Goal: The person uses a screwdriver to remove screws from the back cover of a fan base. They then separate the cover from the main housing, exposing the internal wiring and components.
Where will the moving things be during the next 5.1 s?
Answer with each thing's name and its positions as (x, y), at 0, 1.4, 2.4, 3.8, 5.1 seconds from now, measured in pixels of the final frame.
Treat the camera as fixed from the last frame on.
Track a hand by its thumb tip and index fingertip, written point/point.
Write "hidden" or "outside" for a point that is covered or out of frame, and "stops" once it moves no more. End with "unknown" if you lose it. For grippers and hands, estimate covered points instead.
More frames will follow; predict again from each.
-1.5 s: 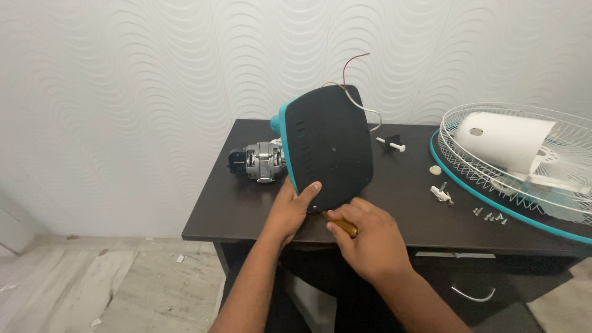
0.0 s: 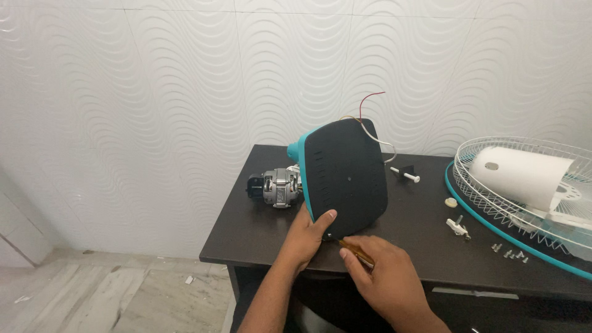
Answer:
right hand: (343, 252)/(346, 238) (360, 250)/(348, 234) (331, 241)/(339, 234) stops

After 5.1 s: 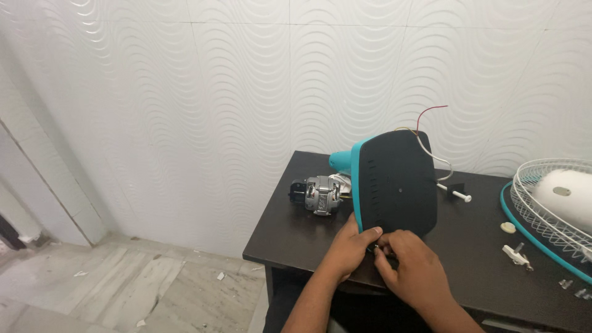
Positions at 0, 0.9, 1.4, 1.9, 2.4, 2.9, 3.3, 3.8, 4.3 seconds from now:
black vented base cover: (398, 189) (397, 189) (397, 188) (398, 188) (397, 191) (396, 189) (397, 190) (392, 189) (380, 190)
teal fan base with attached motor: (357, 183) (356, 184) (355, 182) (356, 183) (355, 185) (354, 183) (354, 183) (347, 179) (338, 181)
small silver screw: (376, 247) (375, 245) (376, 245) (377, 246) (376, 247) (376, 246) (382, 248) (448, 251) outside
left hand: (377, 230)/(373, 211) (378, 229)/(373, 211) (377, 230)/(372, 213) (377, 230)/(373, 214) (377, 231)/(372, 212) (376, 231)/(373, 211) (377, 230)/(372, 210) (375, 230)/(368, 215) (367, 228)/(354, 219)
right hand: (376, 252)/(381, 244) (375, 250)/(383, 250) (376, 251)/(384, 250) (376, 251)/(385, 252) (377, 252)/(383, 243) (375, 253)/(381, 248) (381, 252)/(387, 247) (441, 256)/(446, 262) outside

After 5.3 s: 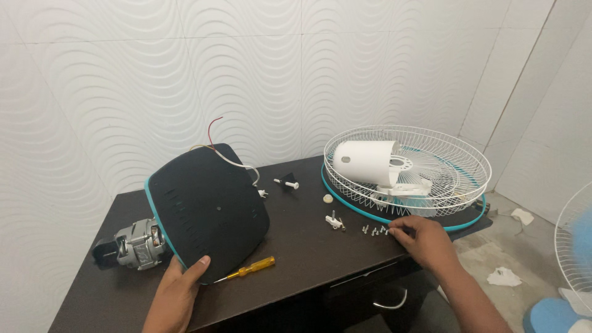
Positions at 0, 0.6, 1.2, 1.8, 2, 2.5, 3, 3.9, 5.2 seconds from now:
black vented base cover: (211, 210) (208, 206) (192, 215) (192, 214) (190, 213) (191, 213) (175, 218) (158, 224) (166, 230)
teal fan base with attached motor: (159, 221) (120, 229) (76, 240) (86, 259) (78, 259) (71, 245) (141, 217) stops
left hand: (203, 256)/(198, 247) (197, 253)/(184, 237) (180, 260)/(139, 239) (170, 266)/(147, 258) (165, 266)/(143, 260) (165, 267)/(146, 265) (147, 266)/(118, 267) (128, 273)/(116, 269) (103, 292)/(97, 262)
right hand: (392, 232)/(393, 225) (390, 221)/(396, 220) (221, 210)/(220, 180) (235, 213)/(245, 208) (235, 216)/(245, 210) (234, 219)/(246, 214) (220, 228)/(234, 215) (216, 236)/(221, 206) (225, 235)/(236, 221)

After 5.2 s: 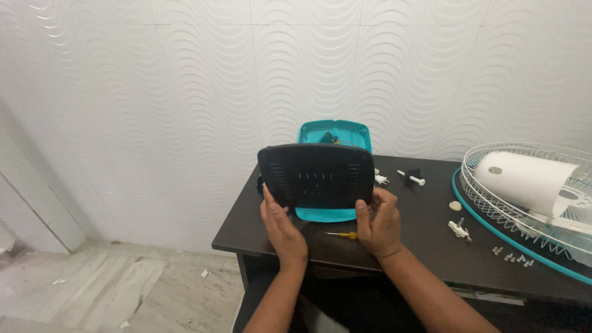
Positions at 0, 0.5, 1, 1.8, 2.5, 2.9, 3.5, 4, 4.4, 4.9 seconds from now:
black vented base cover: (316, 178) (337, 226) (350, 224) (349, 208) (381, 214) (393, 210) (386, 210) (487, 214) outside outside
teal fan base with attached motor: (335, 141) (335, 141) (335, 141) (335, 141) (343, 163) (352, 163) (348, 171) (367, 172) stops
left hand: (271, 204)/(265, 183) (277, 206)/(288, 186) (312, 216)/(318, 210) (314, 209)/(318, 202) (296, 205)/(316, 206) (297, 203)/(317, 208) (303, 204)/(320, 210) (301, 202)/(317, 207) stops
right hand: (358, 200)/(371, 192) (364, 196)/(375, 182) (378, 192)/(386, 169) (404, 212)/(392, 218) (417, 227)/(409, 225) (423, 224)/(415, 223) (421, 212)/(408, 223) (527, 240)/(502, 243) outside outside

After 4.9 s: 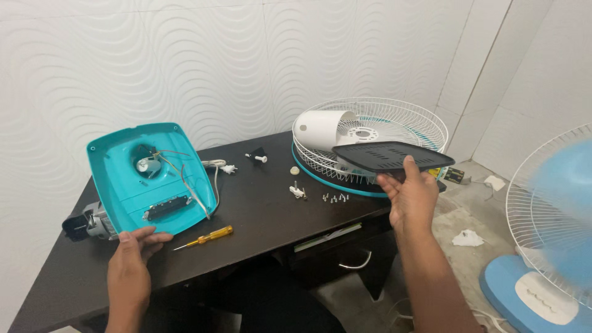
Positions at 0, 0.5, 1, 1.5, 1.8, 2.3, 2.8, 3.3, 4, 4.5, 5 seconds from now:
yellow-handled screwdriver: (204, 239) (204, 239) (204, 239) (202, 239) (203, 219) (212, 215) (185, 224) (180, 230) stops
black vented base cover: (392, 155) (383, 153) (310, 168) stops
teal fan base with attached motor: (152, 183) (141, 180) (115, 190) (94, 193) (95, 194) (123, 190) (118, 197) stops
left hand: (122, 232)/(153, 229) (133, 231)/(159, 226) (160, 234)/(162, 230) (152, 237)/(157, 234) (118, 231)/(106, 228) (141, 224)/(130, 219) (150, 242)/(135, 209) (158, 230)/(154, 217) (161, 228)/(154, 216) stops
right hand: (409, 157)/(405, 167) (400, 171)/(408, 175) (250, 218)/(251, 216) (202, 242)/(200, 238) (207, 220)/(204, 219) (211, 218)/(209, 207) (173, 227)/(174, 218) (169, 233)/(173, 223) stops

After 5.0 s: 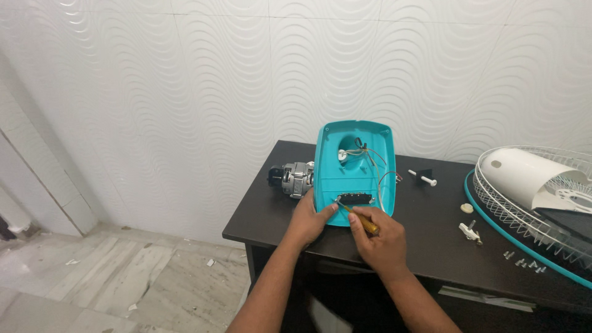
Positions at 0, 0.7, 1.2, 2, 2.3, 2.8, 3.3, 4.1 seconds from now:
left hand: (336, 206)/(329, 191) (334, 206)/(327, 187) (331, 208)/(327, 186) (329, 207)/(325, 183) (329, 209)/(324, 182) (328, 211)/(313, 177) (341, 209)/(338, 195) (339, 206)/(338, 197)
right hand: (351, 215)/(354, 209) (350, 215)/(354, 212) (349, 211)/(351, 204) (353, 211)/(358, 206) (357, 209)/(369, 209) (348, 211)/(354, 203) (349, 216)/(351, 206) (351, 212)/(360, 210)

